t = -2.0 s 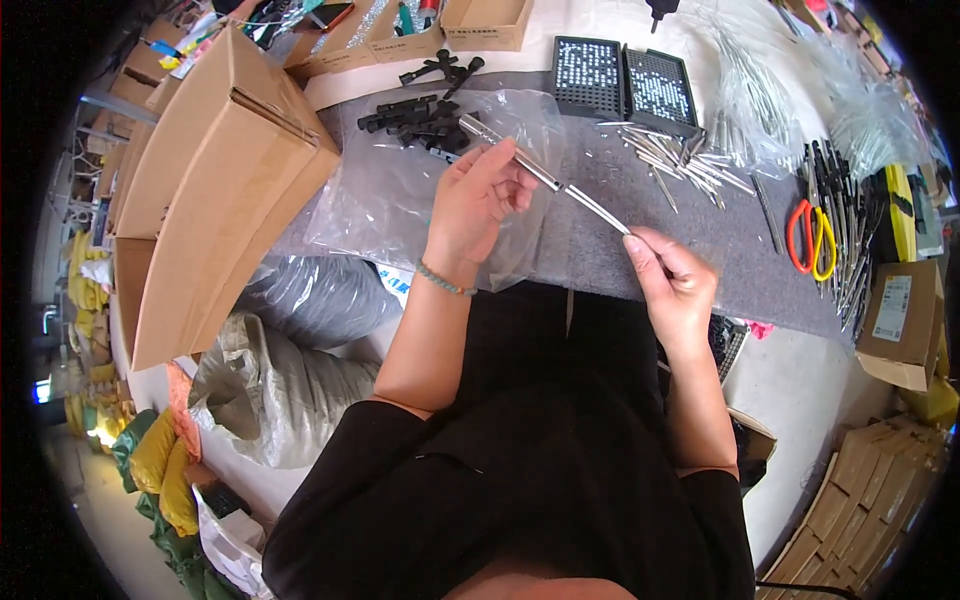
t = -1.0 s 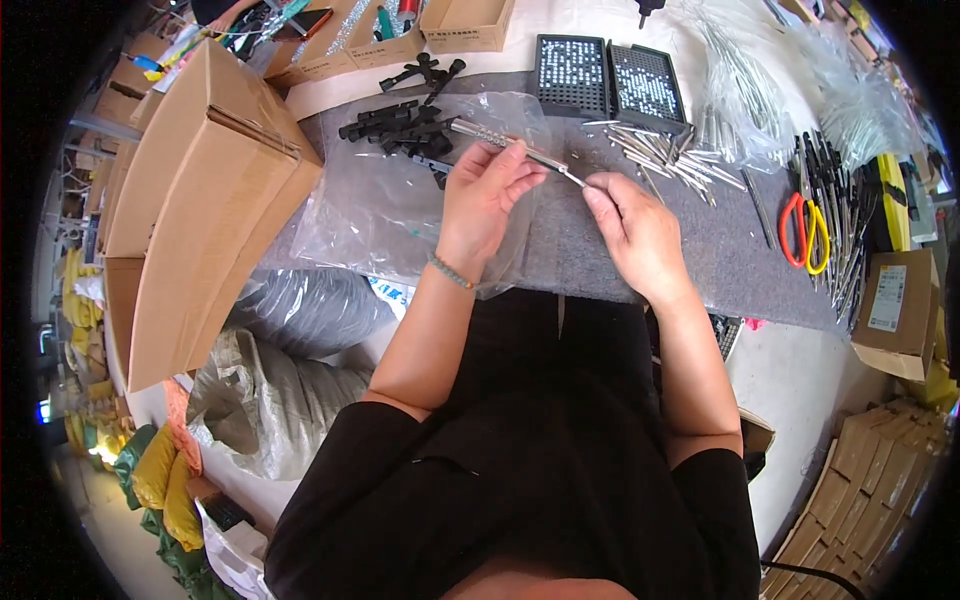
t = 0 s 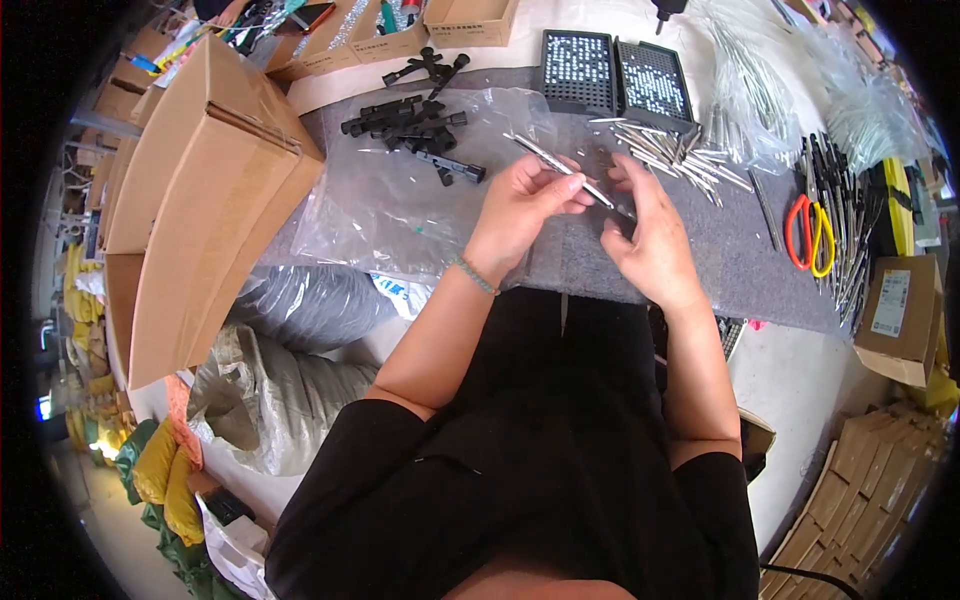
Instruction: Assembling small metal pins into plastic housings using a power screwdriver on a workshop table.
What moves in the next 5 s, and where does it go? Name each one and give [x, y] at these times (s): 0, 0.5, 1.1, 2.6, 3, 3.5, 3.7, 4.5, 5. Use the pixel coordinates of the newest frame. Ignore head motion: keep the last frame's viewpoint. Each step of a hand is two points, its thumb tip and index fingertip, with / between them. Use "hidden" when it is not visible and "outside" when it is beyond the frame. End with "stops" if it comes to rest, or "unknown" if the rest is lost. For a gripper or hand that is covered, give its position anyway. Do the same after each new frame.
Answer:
silver metal sleeve: [570, 174] [575, 177] [584, 187] [559, 181] [555, 180] [575, 188] [591, 194] [606, 189] [613, 192]
pair of thin metal rods: [531, 147] [520, 152] [525, 145] [480, 153] [471, 156] [469, 163] [470, 166] [502, 172] [502, 174]
short silver metal pin: [658, 186] [658, 186] [658, 186] [658, 186] [658, 186] [658, 186] [658, 186] [655, 185] [637, 198]
left hand: [574, 180]/[578, 170] [564, 174]/[571, 166] [553, 166]/[565, 152] [540, 172]/[546, 162] [541, 172]/[540, 160] [585, 210]/[594, 181] [584, 210]/[593, 184] [602, 197]/[602, 182] [604, 199]/[618, 186]
right hand: [614, 223]/[621, 158] [609, 215]/[621, 189] [594, 220]/[600, 206] [608, 218]/[619, 194] [601, 223]/[610, 197] [615, 215]/[618, 195] [610, 219]/[620, 192] [659, 201]/[668, 186] [655, 210]/[661, 204]

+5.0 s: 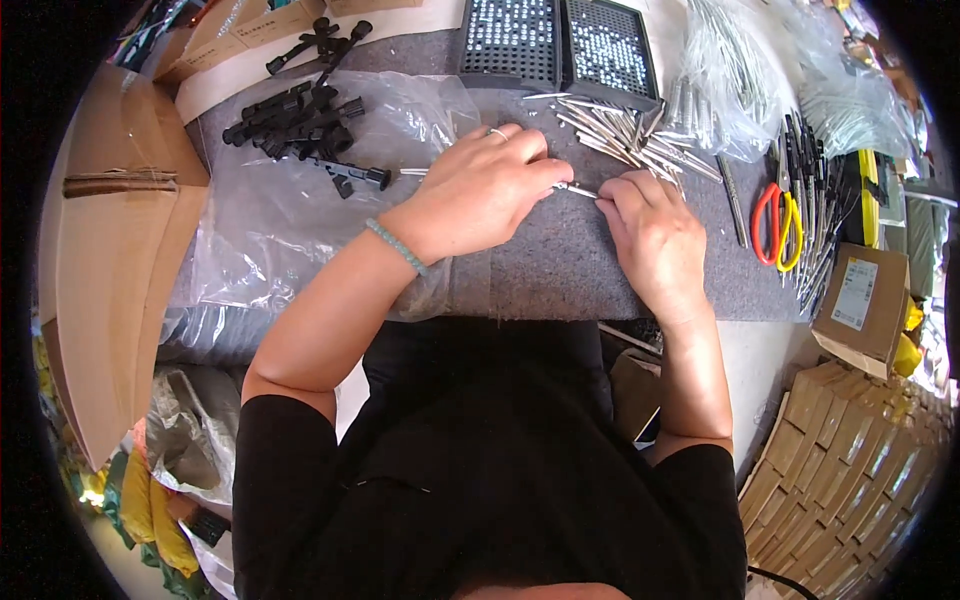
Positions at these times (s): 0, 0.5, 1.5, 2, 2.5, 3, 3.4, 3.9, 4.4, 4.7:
silver metal sleeve: [555, 184] [554, 183] [551, 180] [569, 159] [570, 165] [572, 170] [575, 169] [574, 170] [572, 171] [569, 164]
pair of thin metal rods: [415, 171] [410, 172] [402, 169] [427, 152] [426, 152] stops
short silver metal pin: [585, 192] [577, 187] [568, 182] [579, 162] hidden hidden hidden hidden hidden hidden
left hand: [544, 194]/[562, 177] [538, 191]/[556, 177] [526, 187]/[548, 171] [551, 167]/[568, 152] [550, 170]/[571, 157] [546, 173]/[567, 158] [539, 179]/[566, 164] [537, 180]/[563, 164] [537, 182]/[564, 165] [543, 173]/[563, 158]
right hand: [606, 205]/[614, 198] [602, 198]/[608, 188] [595, 198]/[589, 172] [590, 176]/[596, 144] unknown

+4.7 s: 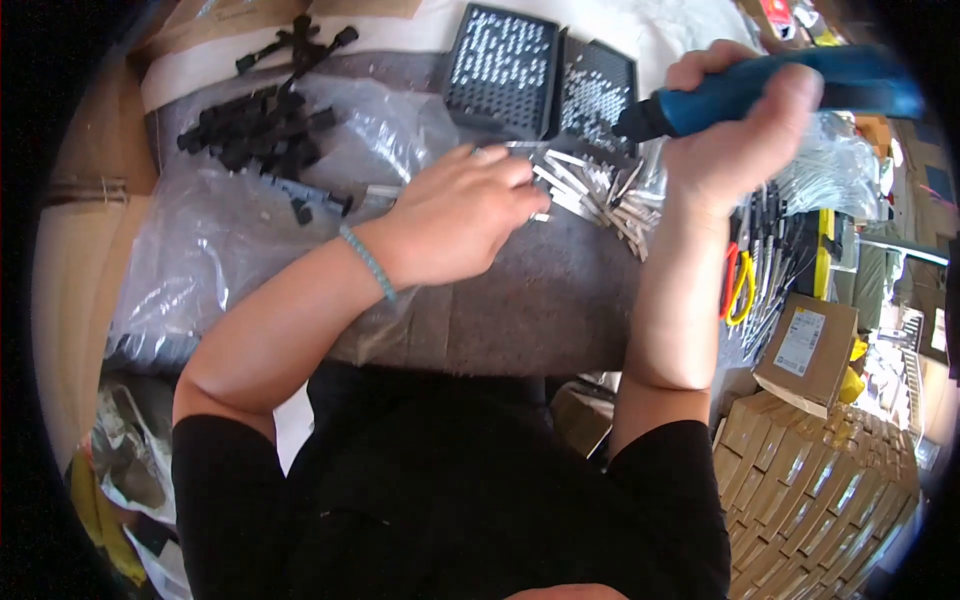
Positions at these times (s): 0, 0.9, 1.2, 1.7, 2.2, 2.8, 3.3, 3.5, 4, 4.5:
blue power screwdriver: [758, 93] [714, 157] [721, 165] [713, 150] [705, 135] [697, 113] [686, 110] [709, 135] [744, 45] outside
right hand: [811, 83]/[756, 35] [722, 178]/[676, 84] [714, 215]/[664, 86] unknown

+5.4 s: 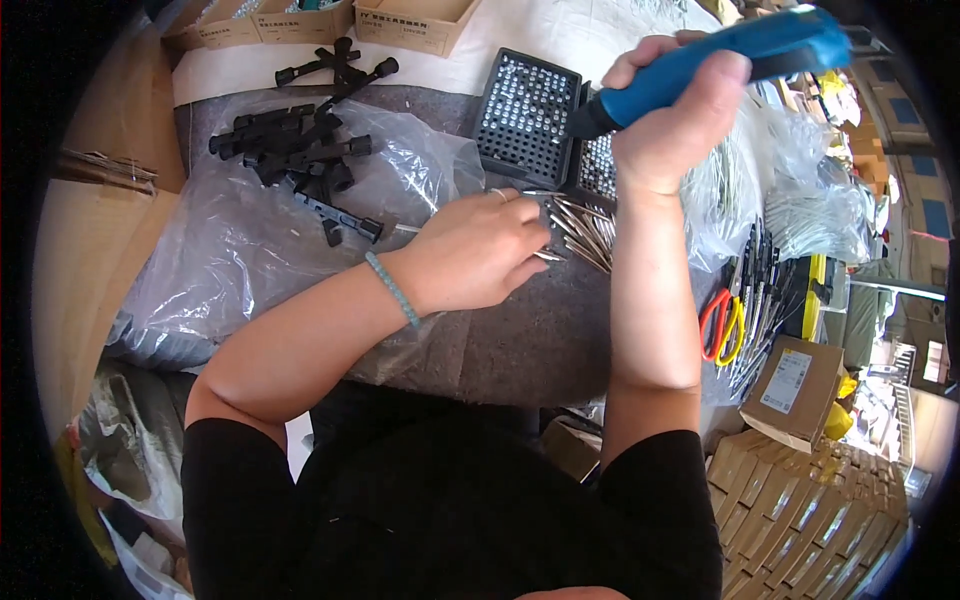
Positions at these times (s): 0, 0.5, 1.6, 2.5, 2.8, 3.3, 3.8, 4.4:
silver metal sleeve: [540, 253] [519, 244] [537, 244] [538, 242] [534, 242] [471, 250] [454, 225] [503, 351]
pair of thin metal rods: [408, 229] [404, 222] [404, 214] [405, 213] [404, 213] [405, 244] [420, 212] [468, 322]
blue power screwdriver: [708, 70] [736, 143] [721, 204] [715, 198] [709, 187] [762, 80] [783, 11] [783, 11]
black plastic housing: [338, 216] [338, 216] [338, 216] [338, 216] [338, 216] [338, 216] [340, 216] [354, 236]
left hand: [532, 265]/[532, 246] [546, 216]/[543, 196] [524, 252]/[525, 236] [525, 252]/[523, 235] [522, 249]/[510, 240] [547, 344]/[537, 330] [342, 225]/[343, 209] [354, 239]/[334, 225]
right hand: [738, 63]/[678, 39] [816, 211]/[711, 93] [746, 249]/[673, 148] [726, 258]/[649, 157] [719, 259]/[636, 147] [817, 58]/[770, 30] [470, 240]/[474, 210] [502, 360]/[505, 340]

